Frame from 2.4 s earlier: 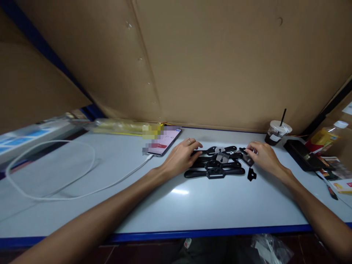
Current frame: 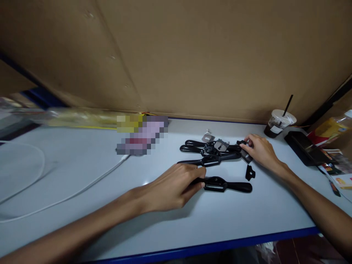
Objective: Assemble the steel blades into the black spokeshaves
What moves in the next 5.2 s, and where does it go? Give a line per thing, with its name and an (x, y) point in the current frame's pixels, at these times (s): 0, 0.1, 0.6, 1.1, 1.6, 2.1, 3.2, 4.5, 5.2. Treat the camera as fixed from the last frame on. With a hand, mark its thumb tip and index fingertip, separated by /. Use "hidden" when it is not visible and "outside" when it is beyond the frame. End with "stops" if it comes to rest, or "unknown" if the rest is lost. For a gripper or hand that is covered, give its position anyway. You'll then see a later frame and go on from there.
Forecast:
black cap plate: (242, 143) (243, 143) (218, 180) (214, 185) (218, 187) stops
slotted steel blade: (246, 156) (246, 156) (246, 156) (246, 156) (245, 155) (249, 153) (218, 176) stops
silver thumbscrew: hidden hidden hidden hidden hidden hidden (258, 158) hidden (251, 166)
left hand: (202, 183)/(196, 188) (204, 187)/(201, 186) (211, 192)/(205, 186) (212, 194)/(203, 188) (211, 194)/(206, 187) (209, 192)/(209, 182) (212, 191)/(201, 188) stops
right hand: (242, 145)/(244, 144) (243, 145)/(245, 144) (223, 170)/(227, 177) (216, 181)/(220, 188) (246, 151)/(251, 150) (248, 155)/(249, 149) (221, 170)/(219, 174) (271, 166)/(266, 169) (257, 167)/(252, 169)

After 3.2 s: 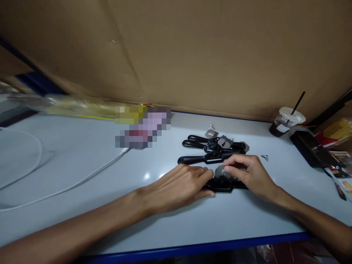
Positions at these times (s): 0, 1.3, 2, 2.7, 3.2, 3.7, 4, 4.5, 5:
silver thumbscrew: (265, 157) hidden (256, 165) (224, 175) (218, 176) stops
right hand: (225, 168)/(223, 172) (276, 166)/(270, 168) (262, 166)/(256, 168) (224, 177)/(221, 182) (220, 179)/(222, 187) (219, 177)/(221, 179) (218, 177)/(225, 181) (221, 172)/(228, 181) (224, 172)/(228, 186)

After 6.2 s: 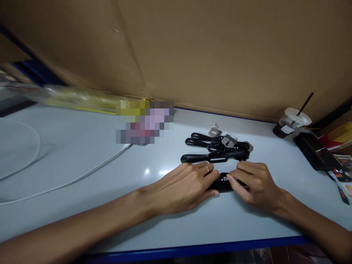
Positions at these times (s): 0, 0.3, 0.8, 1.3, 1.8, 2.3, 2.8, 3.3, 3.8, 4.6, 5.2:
left hand: (218, 188)/(210, 185) (218, 189)/(210, 185) (214, 190)/(210, 181) (216, 188)/(211, 183) (217, 189)/(209, 186) (216, 190)/(217, 178) (216, 190)/(213, 182) (215, 190)/(214, 181) (216, 190)/(214, 180) (216, 189)/(211, 182) (217, 188)/(208, 186)
right hand: (229, 175)/(230, 185) (227, 178)/(227, 185) (235, 168)/(230, 173) (232, 175)/(227, 182) (233, 173)/(230, 183) (231, 184)/(226, 189) (229, 186)/(223, 186) (234, 174)/(228, 178) (235, 172)/(232, 180) (233, 174)/(228, 181) (233, 174)/(229, 182)

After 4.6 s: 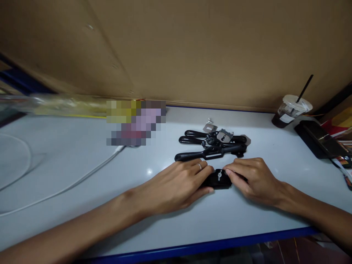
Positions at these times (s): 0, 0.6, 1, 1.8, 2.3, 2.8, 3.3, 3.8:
right hand: (228, 170)/(225, 176) (229, 169)/(226, 178) (230, 167)/(221, 168) (232, 175)/(216, 176) (233, 175)/(220, 178) (235, 171)/(224, 174) (234, 172)/(225, 177) (232, 177)/(226, 185)

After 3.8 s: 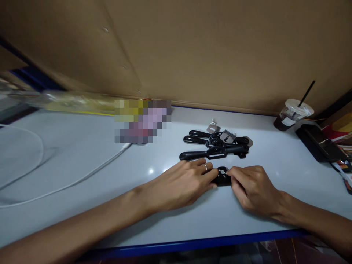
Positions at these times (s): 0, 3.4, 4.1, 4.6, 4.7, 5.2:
black spokeshave: (223, 177) (255, 132) stops
black spokeshave: (217, 153) (217, 153) (218, 163) (216, 166) (216, 166) (219, 165)
black cap plate: (223, 177) (254, 131) (257, 131) stops
silver thumbscrew: (223, 172) (257, 129) stops
right hand: (235, 177)/(229, 185) (261, 142)/(263, 139) (238, 153)/(236, 154) (250, 146)/(249, 149) (248, 148)/(247, 149) (238, 147)/(239, 145)

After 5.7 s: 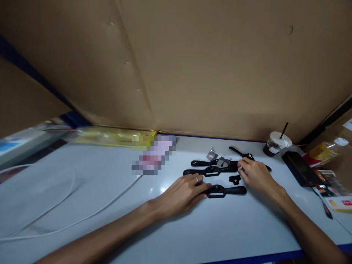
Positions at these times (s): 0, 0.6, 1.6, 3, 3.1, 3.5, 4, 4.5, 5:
black cap plate: (235, 180) (233, 178) (215, 193) (215, 193) (215, 193) (215, 194) (215, 193) (215, 192) (214, 195)
right hand: (241, 170)/(237, 171) (234, 178)/(228, 176) (217, 190)/(219, 193) (231, 171)/(232, 166) (231, 172)/(232, 167) (233, 171)/(234, 167) (237, 175)/(233, 170) (240, 171)/(236, 170) (240, 170)/(238, 170)

